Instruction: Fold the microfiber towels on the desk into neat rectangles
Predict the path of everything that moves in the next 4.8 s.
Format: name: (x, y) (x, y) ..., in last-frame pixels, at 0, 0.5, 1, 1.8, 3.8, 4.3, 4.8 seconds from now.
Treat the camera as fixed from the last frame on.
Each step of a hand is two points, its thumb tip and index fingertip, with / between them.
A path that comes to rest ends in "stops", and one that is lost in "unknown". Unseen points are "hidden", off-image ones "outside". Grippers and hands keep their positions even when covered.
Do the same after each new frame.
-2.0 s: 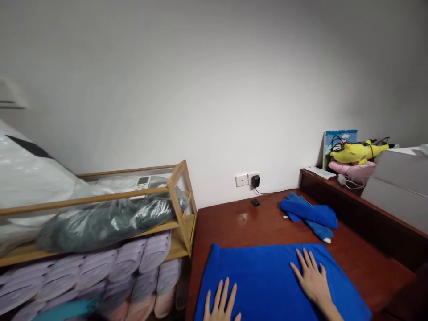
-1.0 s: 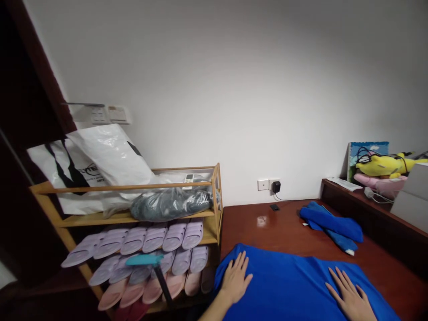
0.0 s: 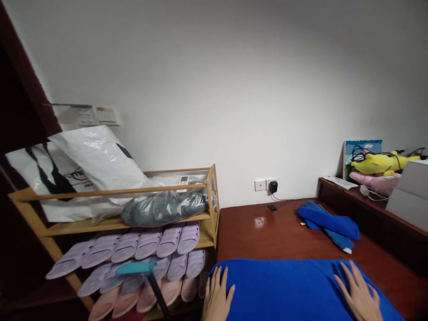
blue microfiber towel: (289, 294) (290, 285) (286, 285) (284, 278) (295, 297) (296, 274) (283, 277)
left hand: (231, 285)/(226, 267) (228, 268)/(224, 254) (228, 265)/(223, 248) (229, 260)/(225, 246) (238, 254)/(238, 245) (277, 240)/(275, 235) (269, 219)/(267, 223)
right hand: (337, 282)/(339, 265) (342, 276)/(345, 262) (337, 263)/(342, 252) (322, 259)/(325, 246) outside unknown

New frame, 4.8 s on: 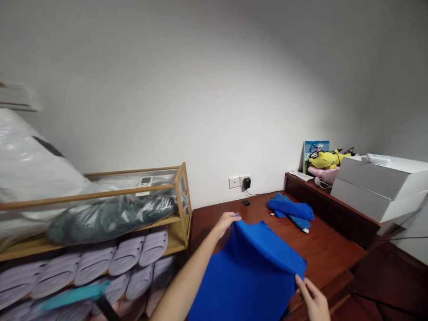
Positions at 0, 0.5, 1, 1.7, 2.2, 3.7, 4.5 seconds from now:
blue microfiber towel: (254, 267) (242, 262) (236, 258) (233, 306) (232, 294) (233, 276) (238, 289)
left hand: (243, 216)/(240, 220) (204, 204)/(203, 203) (192, 209)/(194, 203) (147, 272)/(143, 279) (191, 246)/(184, 250) (224, 271)/(222, 253) (228, 314)/(225, 284)
right hand: (295, 280)/(296, 293) (296, 204)/(293, 203) (287, 206)/(285, 200) (316, 236)/(319, 232) (268, 227)/(273, 230) (234, 265)/(235, 249) (249, 296)/(251, 271)

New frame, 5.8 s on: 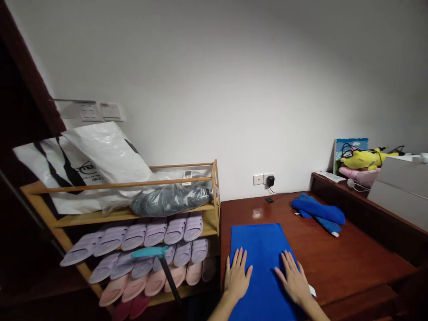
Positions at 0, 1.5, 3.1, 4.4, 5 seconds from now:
blue microfiber towel: (263, 266) (256, 243) (256, 245) (248, 226) (246, 220)
left hand: (252, 265)/(247, 250) (246, 271)/(245, 253) (248, 276)/(244, 256) (242, 248)/(240, 236) (240, 238)/(239, 228)
right hand: (276, 270)/(282, 253) (266, 262)/(271, 249) unknown

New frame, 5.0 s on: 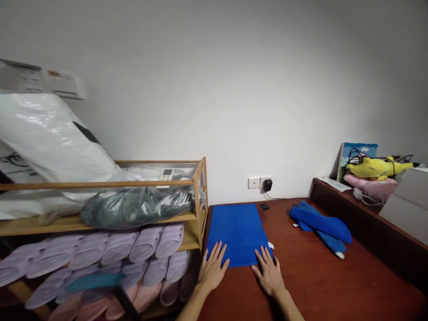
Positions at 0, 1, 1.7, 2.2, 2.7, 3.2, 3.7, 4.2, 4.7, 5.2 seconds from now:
blue microfiber towel: (322, 223) (320, 221) (303, 279) outside outside outside outside outside outside outside
left hand: (228, 259)/(227, 244) (224, 257)/(225, 243) (240, 274)/(242, 266) outside outside outside (229, 313)/(229, 293) outside/(264, 320) outside outside
right hand: (254, 265)/(256, 249) (318, 229)/(319, 230) (308, 280)/(308, 269) outside outside outside (298, 315)/(295, 306) (290, 313)/(287, 290) outside outside/(331, 298)

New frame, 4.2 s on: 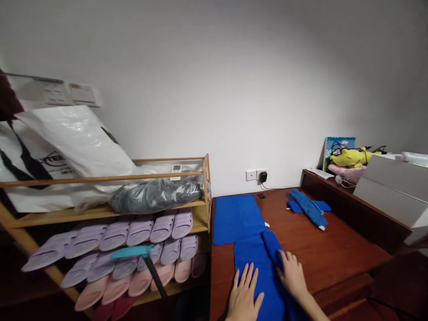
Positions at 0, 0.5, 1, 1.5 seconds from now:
blue microfiber towel: (264, 276) (274, 278) (272, 281) (264, 279)
left hand: (265, 296)/(262, 268) (256, 297)/(256, 277) (225, 298)/(232, 288) (244, 279)/(241, 259)
right hand: (281, 265)/(279, 251) (257, 296)/(255, 270) (319, 267)/(312, 255) (271, 275)/(269, 257)

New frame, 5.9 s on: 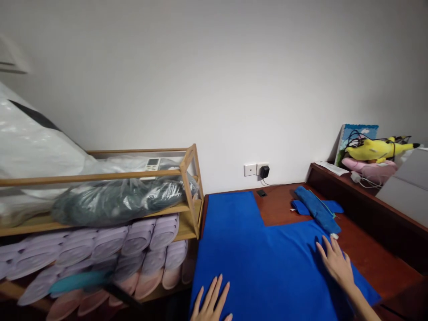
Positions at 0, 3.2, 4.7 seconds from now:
blue microfiber towel: (278, 276) (288, 283) (285, 271)
left hand: (225, 311)/(230, 283) outside/(220, 310) (264, 227)/(261, 221)
right hand: (320, 248)/(323, 238) (260, 269)/(265, 250) unknown

